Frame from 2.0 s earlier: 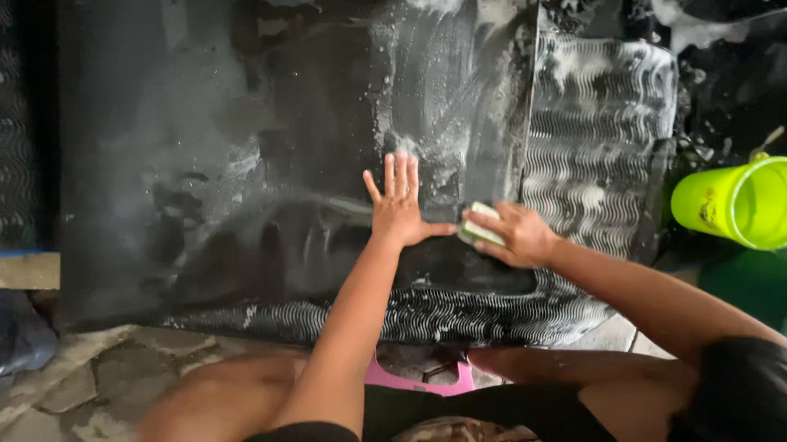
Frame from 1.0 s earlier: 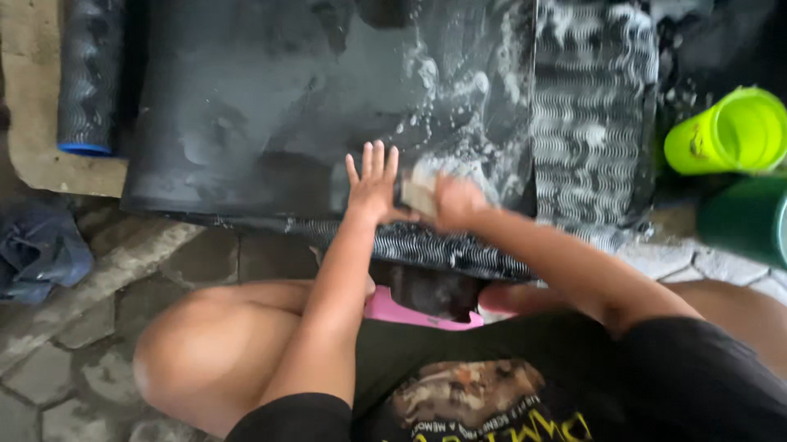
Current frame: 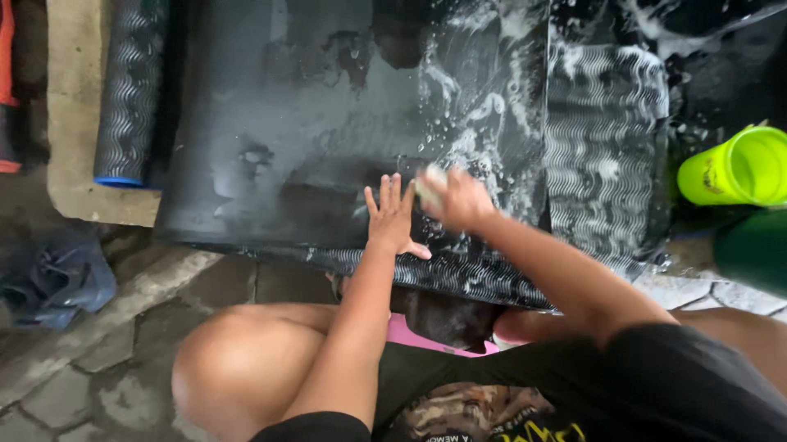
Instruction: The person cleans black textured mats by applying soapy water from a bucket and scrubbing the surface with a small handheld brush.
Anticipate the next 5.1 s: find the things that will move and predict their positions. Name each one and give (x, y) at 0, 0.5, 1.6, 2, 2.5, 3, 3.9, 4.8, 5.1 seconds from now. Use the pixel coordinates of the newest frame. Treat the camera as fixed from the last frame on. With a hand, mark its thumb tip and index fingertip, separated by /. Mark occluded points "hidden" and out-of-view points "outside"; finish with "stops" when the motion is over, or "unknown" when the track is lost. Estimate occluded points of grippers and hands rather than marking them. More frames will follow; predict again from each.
small green and white scrub brush: (430, 185) (474, 245) (545, 207) (501, 155) (461, 93) (396, 59) outside (452, 66) (464, 99)
left hand: (430, 264)/(415, 186) (430, 268)/(415, 187) (446, 247)/(422, 187) (421, 192)/(391, 169) (413, 179)/(377, 152) stops
right hand: (429, 211)/(444, 187) (475, 263)/(466, 241) (529, 229)/(539, 202) (486, 171)/(498, 146) (445, 133)/(450, 108) (405, 62)/(422, 41) (366, 18)/outside (454, 66)/(446, 48) (463, 107)/(462, 89)

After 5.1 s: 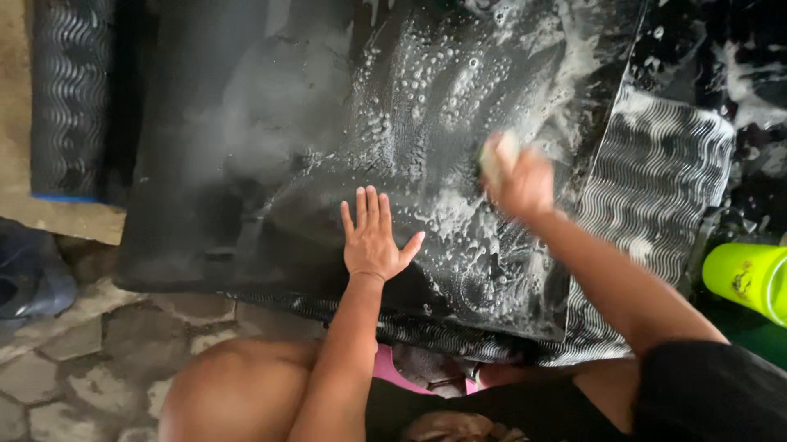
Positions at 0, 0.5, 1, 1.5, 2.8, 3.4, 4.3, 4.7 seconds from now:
small green and white scrub brush: (498, 157) (551, 178) (634, 225) (631, 189) (471, 161) (509, 190) (586, 92) (529, 205)
large black rubber mat: (369, 147) (369, 147) (427, 171) (459, 165) stops
left hand: (420, 244)/(382, 203) (423, 248)/(385, 208) (475, 288)/(451, 247) (470, 245)/(438, 195) (469, 215)/(440, 165) (468, 217)/(441, 165) (471, 217)/(447, 166) (465, 219)/(446, 170)
right hand: (495, 163)/(499, 150) (541, 190)/(572, 164) (616, 239)/(652, 211) (598, 202)/(638, 189) (475, 172)/(471, 157) (506, 200)/(498, 174) (571, 117)/(613, 89) (521, 240)/(531, 212)

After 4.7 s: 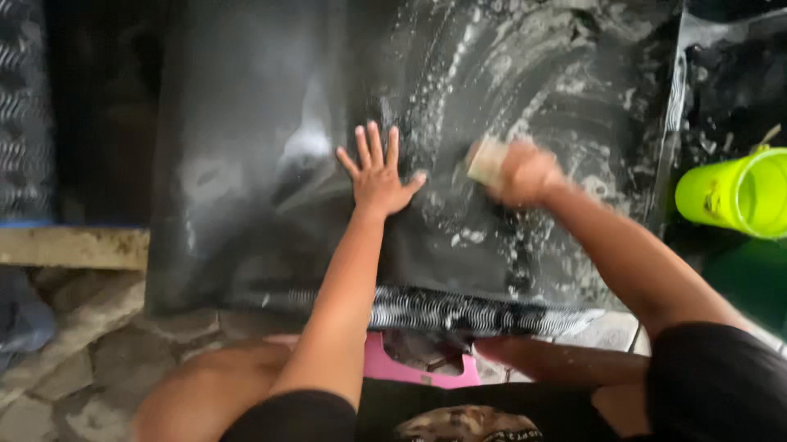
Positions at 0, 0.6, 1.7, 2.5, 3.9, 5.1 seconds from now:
small green and white scrub brush: (488, 161) (426, 259) (421, 163) (444, 283) (466, 273) (479, 204)
left hand: (426, 184)/(399, 138) (387, 263)/(377, 230) (381, 291)/(366, 216) (381, 292)/(368, 215) (381, 296)/(366, 217) (486, 255)/(447, 207)
right hand: (487, 198)/(492, 167) (427, 281)/(412, 252) (409, 193)/(414, 151) (450, 304)/(441, 284) (447, 300)/(470, 274) (486, 200)/(486, 179)

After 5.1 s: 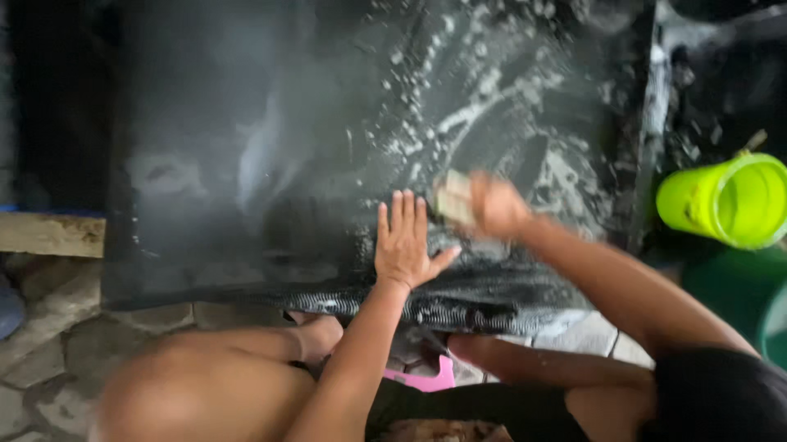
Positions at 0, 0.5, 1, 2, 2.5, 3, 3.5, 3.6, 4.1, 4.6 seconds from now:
small green and white scrub brush: (455, 199) (429, 142) (413, 71) outside outside outside (547, 19) (536, 16) outside (521, 39)
right hand: (463, 196)/(463, 174) (456, 134)/(457, 120) (452, 53)/(438, 39) outside outside (499, 10)/outside (493, 94)/(484, 57) (479, 82)/(474, 41) (463, 29)/outside (497, 80)/(507, 30)

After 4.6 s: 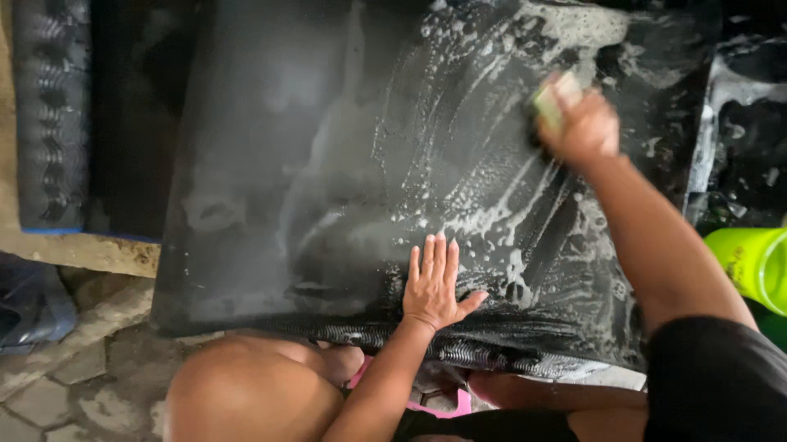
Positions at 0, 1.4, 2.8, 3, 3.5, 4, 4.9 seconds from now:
small green and white scrub brush: (555, 101) (640, 289) (533, 229) (536, 236) stops
small lime green bucket: (748, 264) (748, 264) (748, 264) (748, 264) (780, 262) outside outside
left hand: (487, 302)/(455, 252) (479, 328)/(456, 277) (455, 315)/(419, 278) (458, 307)/(421, 276) (461, 300)/(424, 275) (505, 284)/(473, 254) (507, 279)/(472, 244)
right hand: (529, 136)/(541, 91) (607, 308)/(659, 308) (524, 257)/(548, 233) (652, 251)/(684, 245) (745, 258)/(740, 269) outside outside

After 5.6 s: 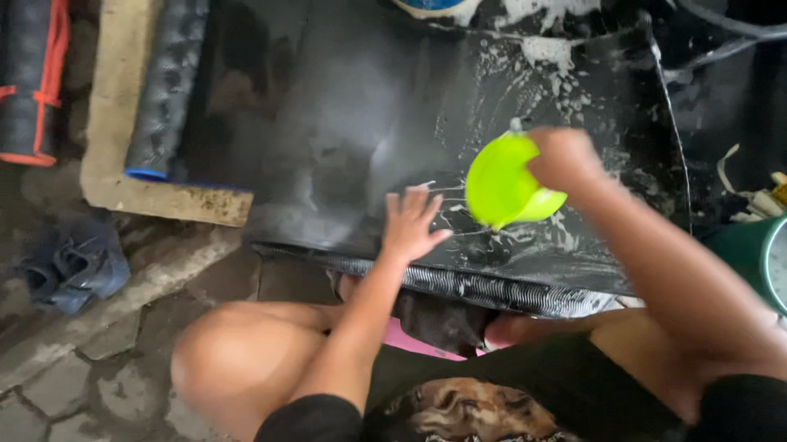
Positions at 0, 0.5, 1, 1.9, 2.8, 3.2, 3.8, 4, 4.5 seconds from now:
small green and white scrub brush: (528, 180) (528, 180) (528, 180) hidden (534, 186) (602, 175) (784, 257) outside (452, 163)
small lime green bucket: (513, 180) (480, 216) (411, 203) (515, 174) (724, 183) stops
left hand: (452, 240)/(440, 204) (413, 242)/(394, 208) (363, 218)/(339, 188) (450, 233)/(433, 203) (517, 203)/(534, 170) (581, 193)/(617, 157) (431, 189)/(418, 163) (412, 204)/(387, 176) (418, 205)/(392, 182)
right hand: (541, 171)/(536, 150) (494, 196)/(499, 187) (437, 189)/(441, 183) (553, 183)/(555, 161) (715, 200)/(737, 221) (595, 195)/(619, 156) (766, 260)/outside outside (455, 180)/(445, 159)

